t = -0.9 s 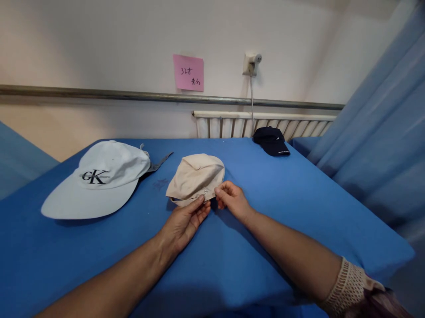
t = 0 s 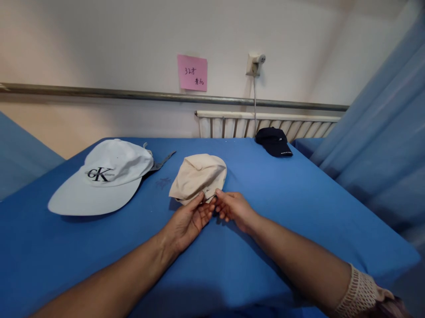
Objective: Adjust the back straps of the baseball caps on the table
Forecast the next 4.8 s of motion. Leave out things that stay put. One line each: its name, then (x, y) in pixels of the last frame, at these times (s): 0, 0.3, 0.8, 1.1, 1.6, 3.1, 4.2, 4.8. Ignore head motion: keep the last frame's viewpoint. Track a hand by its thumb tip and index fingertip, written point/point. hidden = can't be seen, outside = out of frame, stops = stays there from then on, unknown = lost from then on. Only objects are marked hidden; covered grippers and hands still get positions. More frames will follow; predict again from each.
left hand: (206, 195)/(212, 196) (209, 196)/(220, 214) (202, 200)/(196, 209) (201, 214)/(201, 213) (203, 208)/(201, 205) (214, 209)/(214, 207) (213, 206)/(209, 212) (209, 203)/(213, 195)
right hand: (215, 189)/(214, 204) (216, 193)/(220, 196) (213, 199)/(215, 206) (213, 200)/(216, 206) (209, 205)/(214, 204) (213, 196)/(219, 202) (217, 193)/(220, 200) (218, 192)/(221, 193)

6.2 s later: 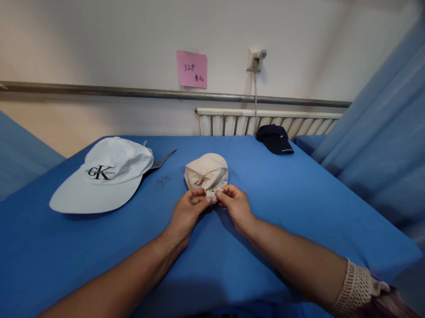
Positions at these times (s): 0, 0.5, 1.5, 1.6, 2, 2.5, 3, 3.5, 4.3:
left hand: (214, 198)/(205, 192) (214, 198)/(204, 192) (209, 195)/(204, 191) (209, 195)/(204, 192) (206, 194)/(211, 182) (191, 182)/(191, 183) (206, 197)/(208, 192) (209, 199)/(209, 191) (211, 204)/(210, 203)
right hand: (215, 192)/(219, 196) (217, 191)/(218, 195) (216, 191)/(219, 192) (215, 191)/(218, 191) (218, 191)/(217, 193) (217, 190)/(216, 193) (210, 204)/(211, 199) (207, 207)/(207, 202) (203, 216)/(210, 211)

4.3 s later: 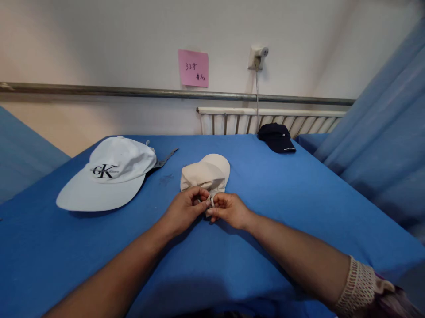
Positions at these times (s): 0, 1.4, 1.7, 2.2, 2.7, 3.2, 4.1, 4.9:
left hand: (213, 202)/(211, 201) (209, 198)/(206, 203) (209, 198)/(205, 202) (208, 195)/(205, 198) (211, 195)/(207, 198) (212, 194)/(208, 196) (211, 192)/(206, 195) (208, 196)/(207, 191)

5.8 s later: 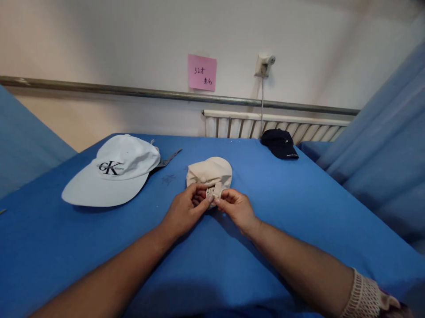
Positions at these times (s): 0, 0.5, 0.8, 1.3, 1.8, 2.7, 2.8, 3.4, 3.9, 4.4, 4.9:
left hand: (213, 199)/(210, 191) (209, 199)/(210, 184) (211, 200)/(212, 189) (213, 203)/(217, 192) (214, 203)/(218, 196) (216, 205)/(215, 201) (217, 205)/(216, 200) (214, 201)/(216, 197) (214, 204)/(216, 202) (214, 204)/(216, 202) (214, 203)/(216, 198)
right hand: (214, 200)/(216, 199) (217, 202)/(212, 192) (226, 190)/(225, 182) (221, 194)/(220, 193) (223, 191)/(221, 195) (218, 196)/(219, 196) (218, 197)/(218, 196) (219, 196)/(220, 194) (219, 195)/(220, 195) (219, 197)/(221, 196) (217, 198)/(219, 196)

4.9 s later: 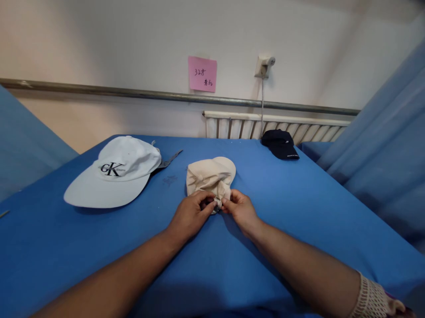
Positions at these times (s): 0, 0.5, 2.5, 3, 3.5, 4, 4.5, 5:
left hand: (216, 204)/(217, 198) (215, 203)/(217, 200) (215, 204)/(216, 202) (217, 202)/(219, 200) (218, 201)/(221, 202) (218, 207)/(221, 199) (214, 205)/(222, 200) (208, 198)/(210, 200)

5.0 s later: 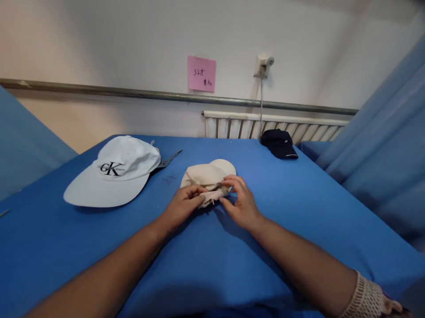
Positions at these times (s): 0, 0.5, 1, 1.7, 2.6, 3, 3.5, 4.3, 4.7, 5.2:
left hand: (207, 197)/(209, 199) (211, 199)/(208, 201) (219, 207)/(215, 207) (215, 196)/(210, 202) (215, 202)/(209, 199) (210, 198)/(208, 198) (213, 199)/(211, 202) (210, 211)/(217, 206) (215, 218)/(211, 212) (213, 223)/(214, 219)
right hand: (222, 199)/(222, 186) (224, 200)/(216, 197) (219, 199)/(221, 205) (221, 199)/(221, 203) (221, 199)/(218, 195) (223, 199)/(219, 198) (221, 201)/(218, 201) (225, 202)/(224, 202) (228, 199)/(225, 200) (235, 206)/(227, 202)

